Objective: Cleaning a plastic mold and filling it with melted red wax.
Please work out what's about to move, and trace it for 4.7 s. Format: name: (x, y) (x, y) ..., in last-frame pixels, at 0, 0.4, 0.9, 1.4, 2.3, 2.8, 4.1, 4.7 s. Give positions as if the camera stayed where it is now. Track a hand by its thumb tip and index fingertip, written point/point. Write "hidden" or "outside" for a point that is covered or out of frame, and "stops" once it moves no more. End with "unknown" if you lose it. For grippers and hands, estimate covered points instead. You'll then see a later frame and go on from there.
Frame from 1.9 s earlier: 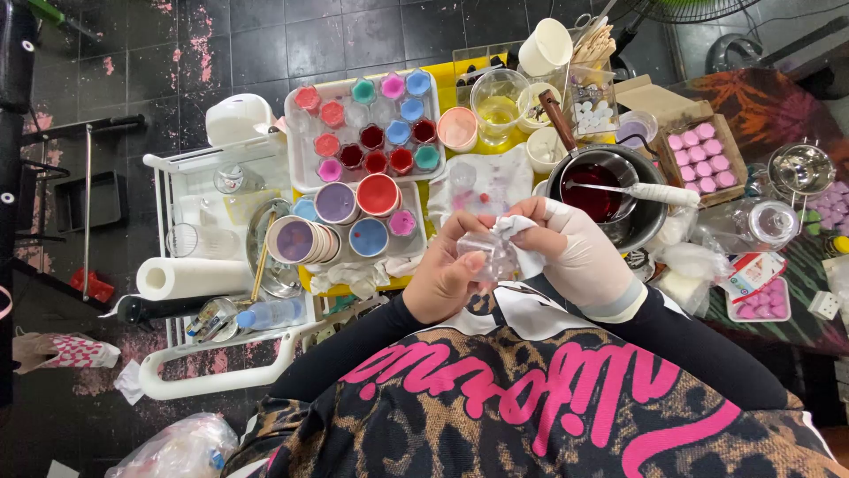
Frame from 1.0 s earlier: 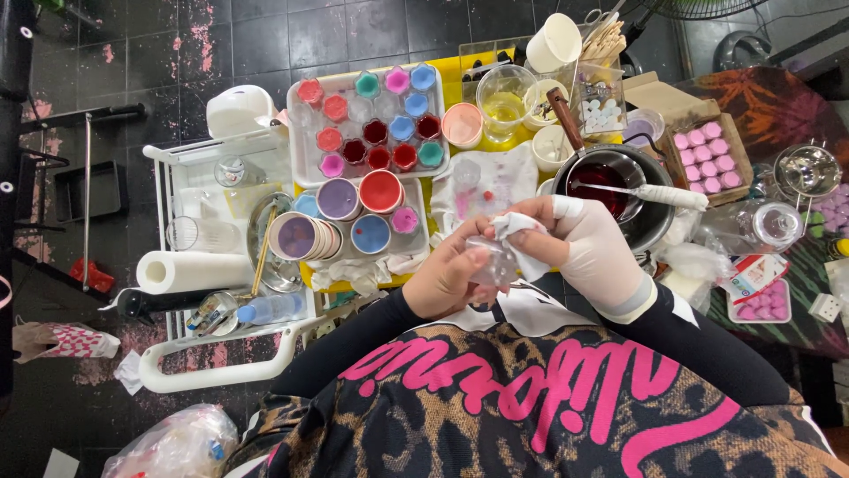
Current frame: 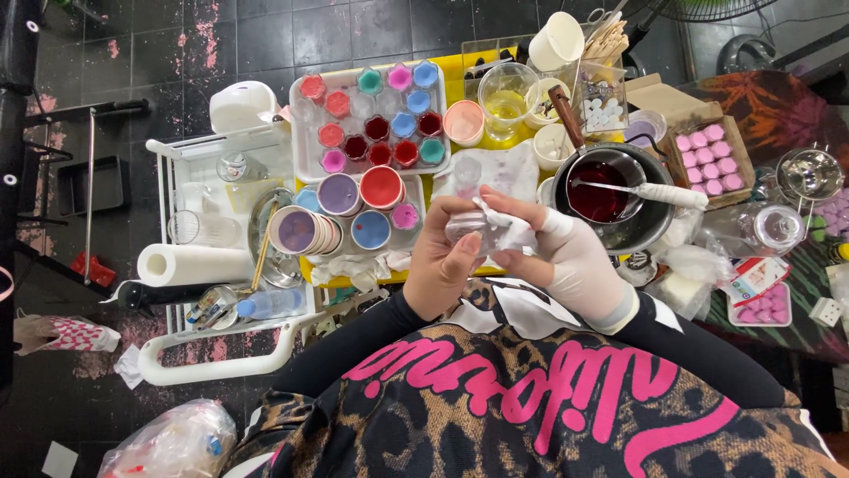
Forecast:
white wiping tissue: (511, 231) (505, 232) (515, 228) (509, 245) (521, 255) (606, 224) (565, 246) (566, 246)
small clear plastic mold: (471, 232) (472, 238) (474, 240) (477, 248) (484, 257) (464, 205) stops
left hand: (473, 238)/(473, 213) (475, 244)/(474, 216) (465, 235)/(476, 220) (451, 230)/(481, 228) (467, 235)/(500, 236) (485, 217)/(455, 189) (382, 100)/(381, 100) (382, 105)/(379, 104)
right hand: (498, 259)/(486, 200) (511, 256)/(485, 200) (512, 230)/(491, 201) (515, 268)/(491, 216) (522, 275)/(498, 225) (612, 226)/(604, 188) (568, 244)/(555, 218) (569, 247)/(554, 223)

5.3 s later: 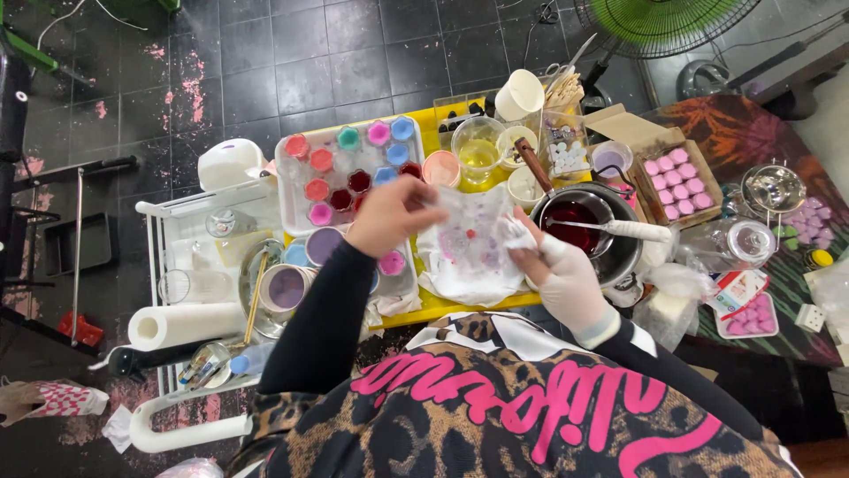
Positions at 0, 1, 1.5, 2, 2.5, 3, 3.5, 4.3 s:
white wiping tissue: (517, 235) (510, 277) (526, 283) (512, 287) (545, 300) (511, 279) (488, 288) (475, 278)
small clear plastic mold: (444, 206) (511, 310) (486, 292) (490, 293) (488, 280) (494, 305) (475, 299) (462, 291)
left hand: (443, 218)/(431, 200) (511, 331)/(513, 285) (491, 307)/(481, 258) (484, 301)/(487, 253) (479, 298)/(481, 251) (497, 311)/(494, 276) (487, 311)/(473, 273) (441, 258)/(490, 280)
right hand: (512, 254)/(512, 212) (511, 282)/(491, 293) (534, 266)/(529, 301) (489, 321)/(476, 266) (526, 293)/(525, 284) (511, 301)/(482, 285) (495, 284)/(511, 294) (481, 289)/(459, 253)

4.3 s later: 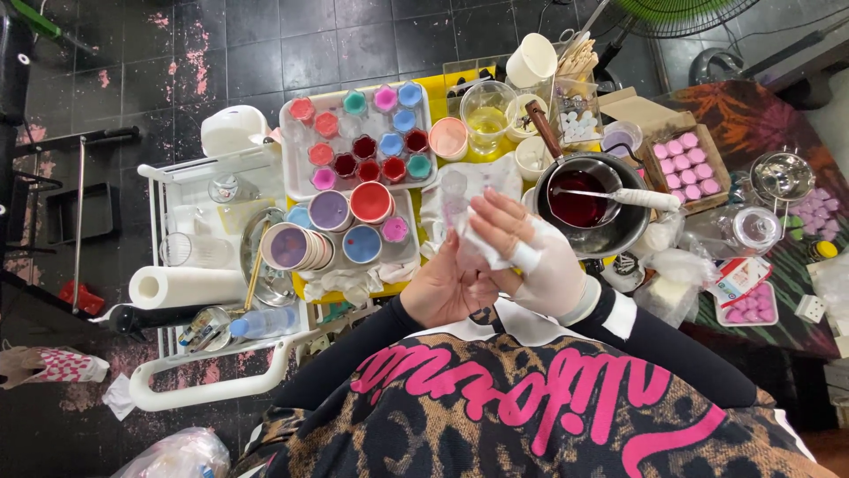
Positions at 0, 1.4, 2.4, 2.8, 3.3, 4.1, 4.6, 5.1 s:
white wiping tissue: (486, 247) (515, 267) (495, 278) (512, 264) (508, 260) (504, 247) (504, 264) (495, 261)
left hand: (449, 229)/(499, 252) (457, 253)/(485, 232) (473, 259)/(488, 246) (441, 244)/(480, 242) (457, 253)/(478, 227) (438, 230)/(487, 242) (449, 244)/(475, 232) (446, 240)/(475, 236)
right hand: (491, 259)/(471, 219) (540, 252)/(503, 234) (504, 276)/(493, 261) (516, 236)/(506, 229) (496, 259)/(484, 232) (508, 244)/(500, 220) (496, 269)/(501, 253) (494, 275)/(506, 265)

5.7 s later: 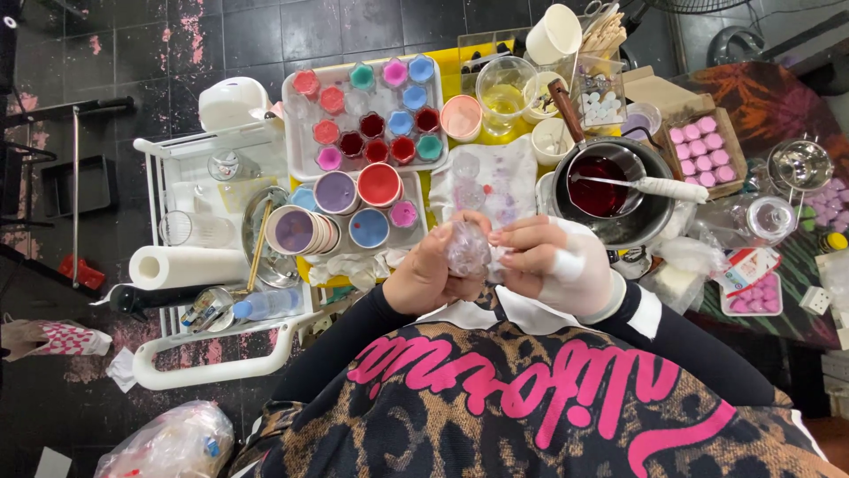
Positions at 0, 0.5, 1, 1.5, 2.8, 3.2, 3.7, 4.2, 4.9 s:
white wiping tissue: (499, 259) (501, 260) (495, 256) (490, 247) (564, 258) (537, 271) (546, 278) (540, 276) (539, 279)
small clear plastic mold: (467, 250) (466, 240) (465, 236) (459, 229) (482, 239) stops
left hand: (443, 221)/(481, 235) (445, 231)/(470, 213) (451, 237)/(462, 210) (450, 228)/(453, 203) (454, 207)/(434, 177) (339, 126)/(337, 117) (349, 119)/(345, 113) (349, 122)/(353, 111) (369, 120)/(348, 107)
right hand: (499, 274)/(510, 261) (493, 268)/(508, 257) (495, 250)/(510, 242) (487, 258)/(491, 241) (579, 241)/(548, 227) (542, 257)/(522, 246) (553, 262)/(534, 251) (551, 259)/(530, 249) (549, 259)/(527, 252)

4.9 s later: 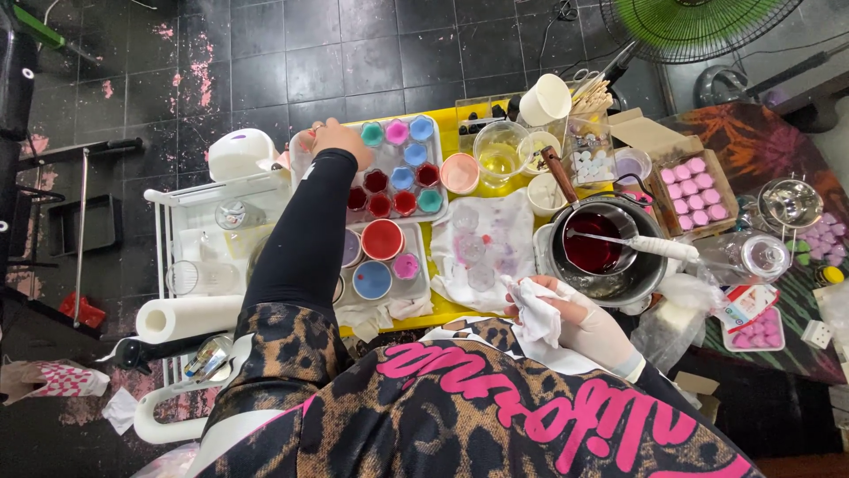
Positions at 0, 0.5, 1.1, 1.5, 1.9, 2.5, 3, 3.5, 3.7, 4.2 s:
white wiping tissue: (535, 312) (536, 309) (526, 253) (492, 286) (509, 277) (503, 288) (515, 301) (511, 308) (513, 279) (480, 308)
small clear plastic mold: hidden hidden (442, 225) (473, 279) (482, 284) (477, 297) (495, 334) (500, 337) (456, 297) (468, 296)
left hand: (367, 153)/(346, 140) (372, 160)/(350, 147) (439, 236)/(423, 212) (494, 295)/(479, 257) (503, 304)/(480, 242) (501, 328)/(477, 247) (516, 334)/(526, 300) (521, 343)/(504, 305) (484, 308)/(454, 261) (450, 255)/(483, 291)
right hand: (544, 293)/(522, 285) (546, 291)/(526, 283) (534, 258)/(524, 228) (488, 283)/(478, 249) (518, 271)/(495, 247) (520, 294)/(500, 267) (514, 325)/(490, 292) (514, 291)/(489, 305) (523, 274)/(506, 266) (471, 325)/(459, 294)

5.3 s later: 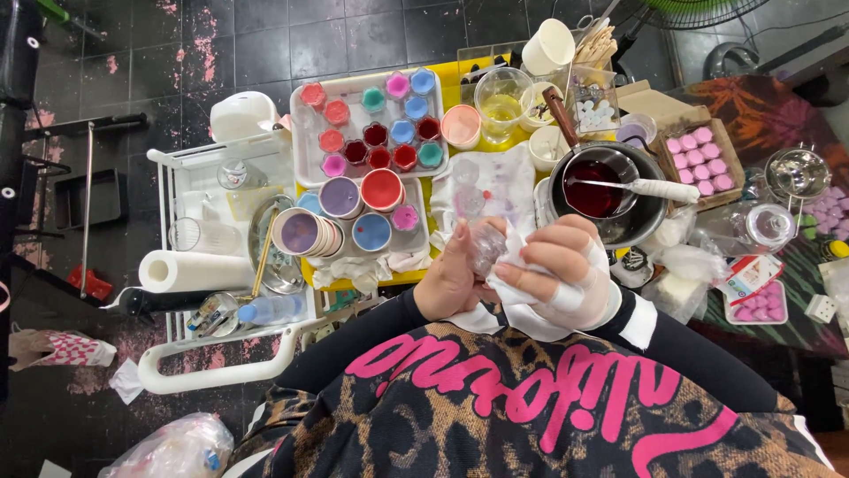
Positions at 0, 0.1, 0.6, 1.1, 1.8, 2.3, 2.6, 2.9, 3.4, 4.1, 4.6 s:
white wiping tissue: (515, 276) (509, 282) (535, 243) (521, 247) (519, 244) (504, 244) (513, 254) (511, 244) (514, 249) (516, 240) (514, 237)
small clear plastic mold: (484, 247) (485, 249) (481, 253) (475, 243) (480, 243) (474, 243) (476, 246) (469, 238) (469, 239) (475, 248) (479, 251)
left hand: (456, 219)/(503, 232) (459, 217)/(505, 243) (445, 223)/(501, 248) (446, 233)/(486, 221) (446, 229)/(488, 227) (459, 249)/(478, 222) (457, 244)/(486, 225) (429, 225)/(479, 219) (428, 220)/(477, 221) (444, 220)/(489, 232) (453, 228)/(490, 238)
right hand: (503, 280)/(498, 270) (498, 278)/(493, 284) (537, 274)/(541, 233) (504, 268)/(517, 251) (525, 240)/(533, 231) (507, 247)/(518, 233) (514, 243)/(517, 232) (520, 248)/(529, 229) (500, 269)/(518, 256) (507, 264)/(511, 239) (516, 223)/(519, 220)

